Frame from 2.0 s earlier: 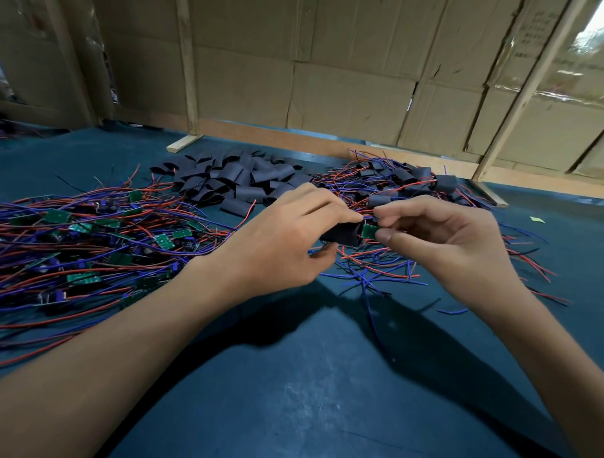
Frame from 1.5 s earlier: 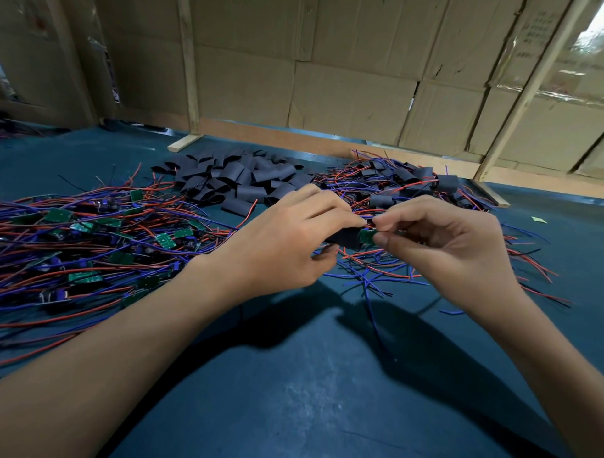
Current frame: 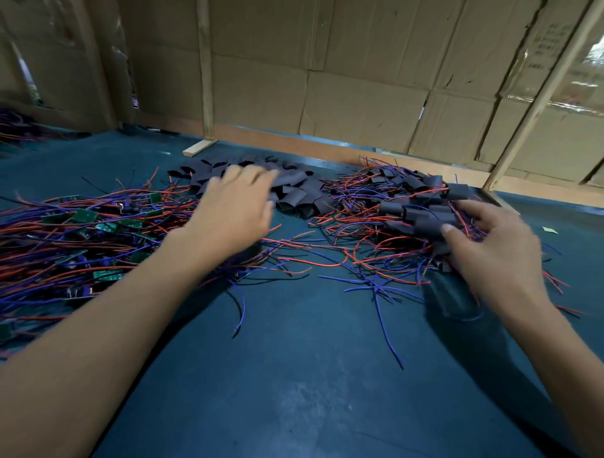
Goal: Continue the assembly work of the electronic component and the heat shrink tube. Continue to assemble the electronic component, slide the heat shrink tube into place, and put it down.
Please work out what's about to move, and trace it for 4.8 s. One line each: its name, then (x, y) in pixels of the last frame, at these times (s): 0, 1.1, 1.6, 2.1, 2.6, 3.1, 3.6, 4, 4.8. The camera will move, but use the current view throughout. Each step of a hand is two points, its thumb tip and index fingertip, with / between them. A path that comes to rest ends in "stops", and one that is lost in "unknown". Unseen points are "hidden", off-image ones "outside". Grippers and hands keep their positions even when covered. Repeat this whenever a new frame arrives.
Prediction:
black heat shrink tube: hidden (400, 220) (400, 226) (401, 225) (403, 225) (410, 219) (403, 220) (331, 271) (309, 304)
small green circuit board with wires: hidden hidden hidden hidden hidden hidden (283, 134) (288, 165) (263, 144)
left hand: (269, 201)/(272, 169) (354, 242)/(356, 227) (215, 217)/(218, 219) (219, 223)/(224, 230) (270, 228)/(263, 231) (290, 203)/(291, 201) (275, 119)/(281, 124) (291, 159)/(296, 163) (267, 139)/(274, 141)
right hand: (445, 229)/(453, 207) (398, 223)/(391, 221) (392, 228)/(401, 211) (394, 227)/(401, 213) (396, 226)/(403, 213) (402, 221)/(410, 206) (394, 225)/(403, 209) (327, 287)/(327, 272) (312, 319)/(294, 290)

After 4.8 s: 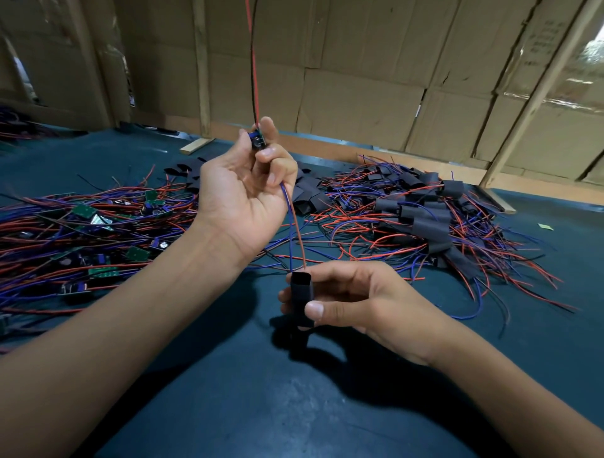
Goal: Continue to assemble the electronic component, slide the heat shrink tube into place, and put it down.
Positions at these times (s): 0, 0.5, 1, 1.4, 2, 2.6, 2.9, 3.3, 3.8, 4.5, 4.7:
black heat shrink tube: (302, 298) (306, 293) (330, 260) (359, 237) (369, 222) (451, 191) (439, 232) hidden hidden hidden hidden
small green circuit board with wires: (257, 141) (261, 148) (304, 152) (359, 203) (396, 191) (430, 180) hidden hidden hidden hidden hidden
small green circuit board with wires: hidden hidden hidden hidden hidden hidden hidden (275, 195) (346, 212) (368, 211) (364, 205)
left hand: (260, 136)/(268, 137) (264, 143)/(273, 146) (300, 140)/(321, 136) (357, 192)/(350, 187) (367, 210)/(365, 199) (262, 200)/(260, 192) (246, 233)/(243, 233) (291, 179)/(287, 180) (346, 176)/(344, 183) (375, 212)/(381, 213) (359, 189)/(366, 204)
right hand: (305, 314)/(288, 285) (310, 308)/(293, 277) (333, 265)/(318, 248) (359, 246)/(346, 224) (360, 236)/(373, 198) (447, 197)/(445, 171) (430, 249)/(435, 210) (405, 231)/(398, 208) (345, 247)/(345, 208) (375, 229)/(376, 228) (387, 229)/(382, 226)

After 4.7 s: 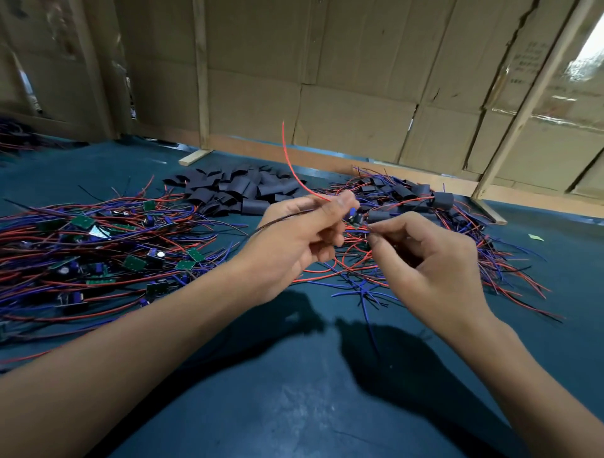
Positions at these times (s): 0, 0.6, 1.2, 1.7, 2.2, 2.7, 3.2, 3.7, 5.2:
small green circuit board with wires: (354, 216) hidden hidden hidden hidden (402, 273) (384, 270) (341, 263) (345, 271)
black heat shrink tube: hidden hidden hidden (297, 199) (305, 222) (302, 222) (324, 261) (316, 253) (322, 262)
left hand: (348, 201)/(356, 215) (353, 223)/(349, 228) (264, 218)/(257, 211) (304, 211)/(310, 166) (312, 240)/(300, 171) (308, 238)/(304, 174) (326, 267)/(346, 221) (321, 264)/(336, 215) (326, 276)/(343, 229)
right hand: (376, 239)/(371, 236) (362, 237)/(342, 228) (349, 268)/(353, 277) (380, 231)/(373, 232) (375, 242)/(369, 238) (363, 260)/(360, 266) (364, 275)/(344, 241) (335, 276)/(345, 265) (353, 272)/(350, 243)

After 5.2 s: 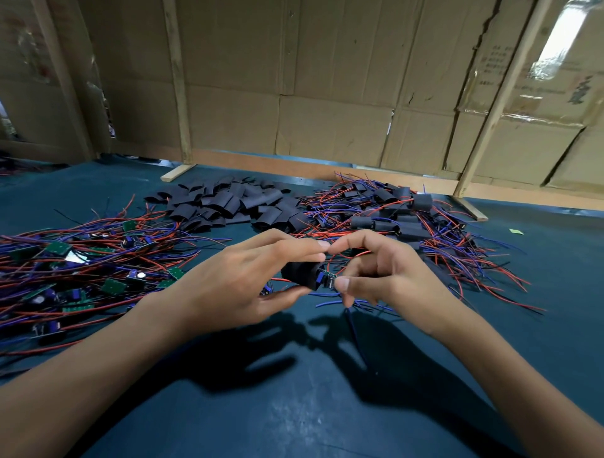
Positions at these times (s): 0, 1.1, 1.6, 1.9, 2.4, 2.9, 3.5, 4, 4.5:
black heat shrink tube: (302, 273) (351, 142) hidden hidden hidden hidden hidden hidden hidden
small green circuit board with wires: (265, 291) (265, 291) (268, 261) (269, 243) (353, 209) (384, 223) (397, 217) (411, 214) (411, 212)
left hand: (307, 286)/(320, 238) (362, 153)/(367, 108) (277, 291)/(242, 277) (271, 251)/(255, 256) (345, 220)/(342, 213) (295, 192)/(277, 204) (258, 194)/(252, 202) (360, 241)/(347, 261) (354, 259)/(341, 271)
right hand: (333, 281)/(329, 252) (360, 259)/(353, 251) (347, 268)/(339, 261) (353, 263)/(345, 256) (365, 220)/(338, 235) (382, 222)/(369, 227) (383, 223)/(371, 218) (395, 223)/(388, 208) (351, 245)/(353, 267)

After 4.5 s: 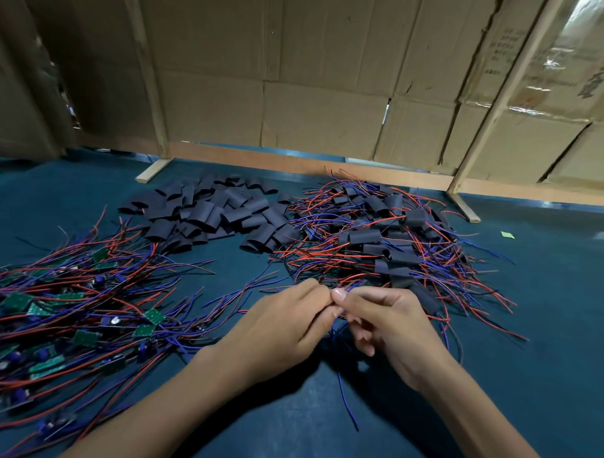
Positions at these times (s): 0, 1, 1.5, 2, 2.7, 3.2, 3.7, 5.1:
small green circuit board with wires: (400, 266) (398, 263) (370, 269) (383, 275) (337, 303) hidden hidden hidden
black heat shrink tube: (318, 302) (332, 306) (319, 305) (314, 301) (325, 303) (379, 207) hidden hidden
left hand: (339, 308)/(326, 315) (349, 321)/(336, 243) (339, 305)/(337, 244) (329, 302)/(337, 249) (336, 313)/(346, 252) (384, 227)/(398, 170) (273, 243)/(264, 219) (201, 229)/(217, 202)
right hand: (335, 296)/(337, 316) (396, 260)/(382, 260) (342, 290)/(334, 279) (392, 260)/(381, 264) (339, 306)/(343, 293) (312, 311)/(322, 285) (306, 317)/(306, 297) (336, 288)/(321, 285)

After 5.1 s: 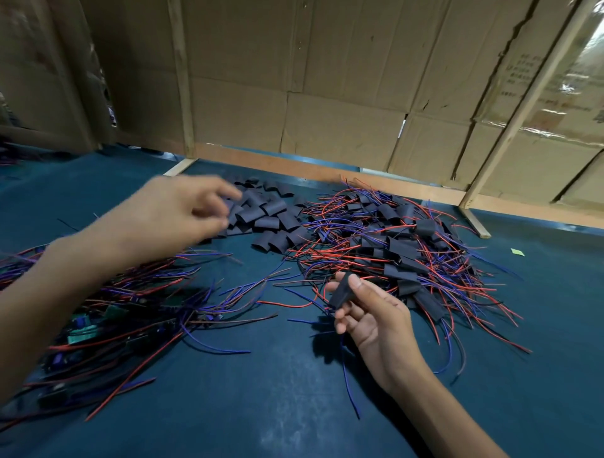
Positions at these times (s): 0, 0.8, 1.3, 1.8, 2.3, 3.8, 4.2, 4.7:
black heat shrink tube: (343, 291) (363, 285) (378, 301) (385, 295) (368, 290) (352, 290) (368, 281) (370, 280)
small green circuit board with wires: hidden (312, 259) (325, 261) (314, 245) (288, 217) (345, 254) (347, 266) (350, 274)
left hand: (227, 221)/(244, 197) (311, 245)/(323, 247) (325, 273)/(337, 248) (320, 254)/(326, 234) (292, 223)/(293, 205) (347, 270)/(353, 243) (343, 273)/(342, 277) (343, 271)/(338, 290)
right hand: (347, 283)/(333, 281) (371, 277)/(352, 273) (372, 276)/(356, 277) (390, 270)/(356, 267) (356, 292)/(358, 254) (338, 302)/(364, 248) (350, 297)/(384, 238) (350, 301)/(382, 235)

